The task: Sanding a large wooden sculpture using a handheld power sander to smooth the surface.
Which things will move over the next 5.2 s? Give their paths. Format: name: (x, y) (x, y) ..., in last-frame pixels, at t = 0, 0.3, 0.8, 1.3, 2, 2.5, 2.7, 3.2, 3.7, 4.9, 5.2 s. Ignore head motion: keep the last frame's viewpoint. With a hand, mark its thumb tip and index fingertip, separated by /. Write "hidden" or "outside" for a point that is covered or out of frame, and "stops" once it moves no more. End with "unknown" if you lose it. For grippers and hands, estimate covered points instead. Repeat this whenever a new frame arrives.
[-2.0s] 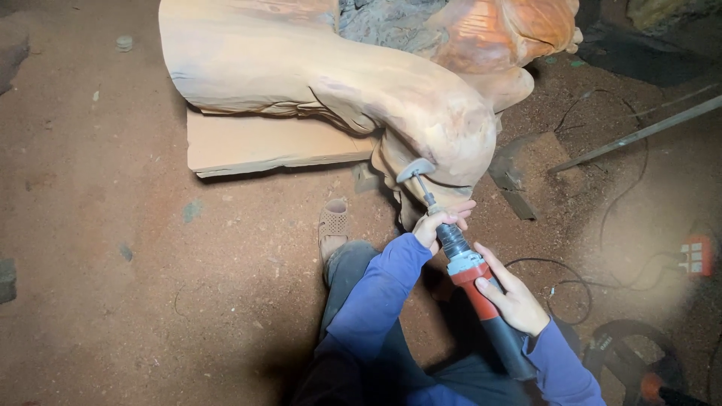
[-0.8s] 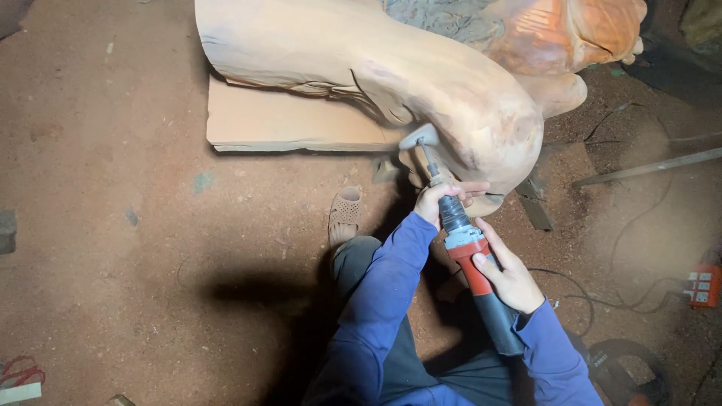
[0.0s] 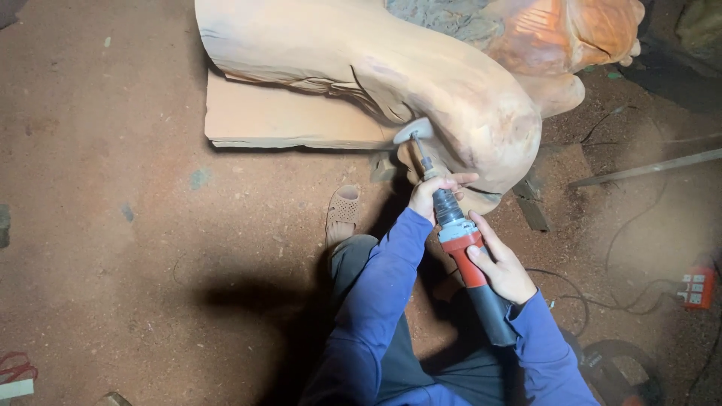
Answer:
red and black power sander: (459, 236) (454, 231) (455, 227) (466, 222) (466, 216) (459, 207) (451, 202) (451, 198) (457, 202) (433, 191) (432, 194)
left hand: (450, 183)/(463, 184) (446, 176)/(449, 184) (445, 175)/(446, 182) (451, 172)/(463, 167) (449, 169)/(459, 169) (440, 160)/(447, 160) (432, 155)/(439, 153) (427, 149)/(429, 149) (434, 152)/(440, 156) (412, 145)/(413, 154) (411, 147)/(410, 145)
right hand: (467, 249)/(469, 211) (462, 240)/(464, 202) (467, 237)/(469, 202) (487, 305)/(502, 245) (494, 293)/(504, 236) (489, 285)/(497, 227) (484, 281)/(491, 220) (481, 280)/(490, 216) (485, 285)/(495, 222) (451, 270)/(463, 210) (462, 274)/(470, 213)

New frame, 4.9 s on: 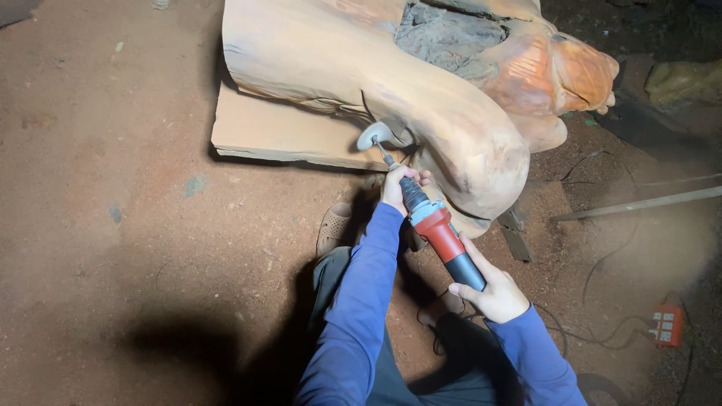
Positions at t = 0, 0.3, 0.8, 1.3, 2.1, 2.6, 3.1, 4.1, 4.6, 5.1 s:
red and black power sander: (430, 217) (429, 219) (434, 226) (431, 226) (446, 232) (450, 234) (444, 234) (445, 231) (451, 243) (445, 246)
left hand: (412, 172)/(412, 181) (411, 174)/(411, 172) (414, 181)/(412, 175) (413, 184)/(415, 179) (428, 187)/(431, 187) (432, 188)/(435, 190) (427, 189)/(430, 190) (427, 183)/(431, 184) (435, 192)/(441, 196) (435, 201)/(442, 201)
right hand: (444, 292)/(458, 236) (454, 297)/(464, 239) (461, 304)/(468, 246) (456, 302)/(466, 245) (472, 309)/(479, 255) (475, 308)/(480, 255) (470, 307)/(475, 255) (465, 309)/(477, 254) (463, 323)/(483, 269) (460, 328)/(478, 273)

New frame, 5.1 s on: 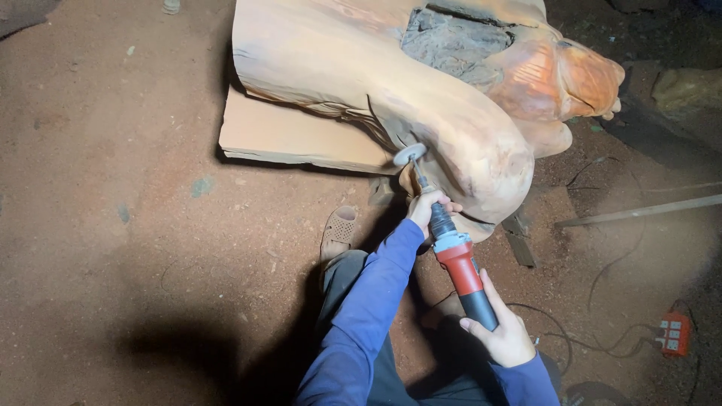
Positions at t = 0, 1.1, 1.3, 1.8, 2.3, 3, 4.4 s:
red and black power sander: (451, 246) (444, 260) (440, 253) (438, 252) (427, 251) stops
left hand: (442, 200)/(448, 200) (433, 208)/(436, 211) (443, 213)/(443, 215) (437, 210)/(439, 212) (428, 207)/(421, 210) (430, 208)/(432, 212) (436, 208)/(436, 210)
right hand: (467, 329)/(485, 273) (455, 335)/(468, 281) (440, 323)/(461, 276) (440, 319)/(461, 272) (433, 321)/(456, 277) (429, 312)/(451, 271) (431, 315)/(450, 269)

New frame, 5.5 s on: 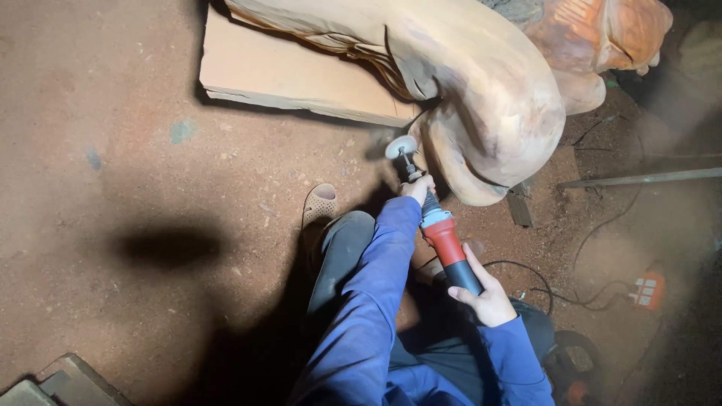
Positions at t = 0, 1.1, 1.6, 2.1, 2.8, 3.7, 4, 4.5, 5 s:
red and black power sander: (437, 223) (435, 227) (447, 228) (461, 245) (466, 251) (465, 240) (475, 240) (473, 237) (469, 227)
left hand: (437, 186)/(430, 188) (436, 191)/(427, 192) (445, 186)/(443, 189) (456, 196)/(453, 197) (457, 200)/(458, 199) (453, 197)/(460, 192) (461, 191)/(469, 190) (456, 193)/(460, 195) (453, 181)/(458, 179)
right hand: (443, 290)/(461, 245) (438, 292)/(457, 250) (449, 301)/(470, 255) (469, 325)/(487, 275) (474, 330)/(491, 279) (479, 319)/(494, 264) (483, 321)/(499, 267) (499, 316)/(504, 262) (485, 311)/(497, 255)

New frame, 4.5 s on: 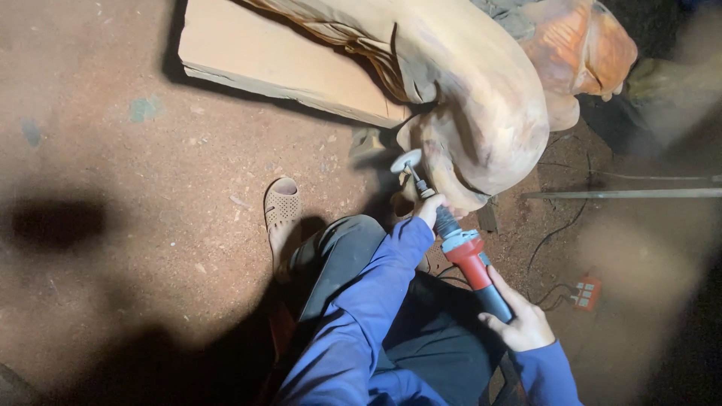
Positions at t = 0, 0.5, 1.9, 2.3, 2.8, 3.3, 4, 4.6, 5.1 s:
red and black power sander: (461, 245) (461, 235) (456, 241) (455, 238) (462, 248) (450, 233) (459, 229) (464, 219) (473, 214)
left hand: (446, 200)/(450, 202) (446, 187)/(450, 186) (448, 190)/(453, 191) (448, 188)/(455, 191) (459, 196)/(466, 201) (442, 184)/(448, 184) (455, 175)/(463, 176) (464, 165)/(476, 164) (465, 159)/(479, 162)
right hand: (485, 325)/(493, 271) (473, 320)/(488, 265) (460, 323)/(481, 270) (460, 320)/(483, 268) (461, 329)/(484, 278) (455, 316)/(477, 263) (456, 312)/(483, 260) (463, 302)/(490, 252) (475, 294)/(499, 246)

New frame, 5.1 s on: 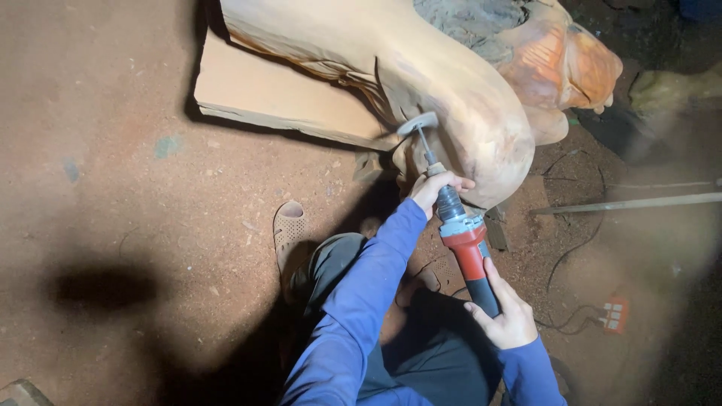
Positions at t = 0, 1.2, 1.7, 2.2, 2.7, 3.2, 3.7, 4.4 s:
red and black power sander: (463, 231) (464, 233) (472, 256) (457, 239) (441, 226) (436, 224) (433, 222) (424, 226)
left hand: (451, 180)/(464, 181) (457, 182)/(471, 180) (467, 203)/(476, 204) (453, 186)/(462, 188) (435, 175)/(440, 176) (429, 175)/(434, 174) (430, 179)/(422, 177) (420, 184)/(415, 182)
right hand: (470, 310)/(489, 261) (470, 315)/(491, 266) (475, 339)/(496, 290) (460, 321)/(482, 270) (448, 304)/(466, 251) (441, 301)/(461, 250) (437, 298)/(457, 248) (430, 301)/(448, 250)

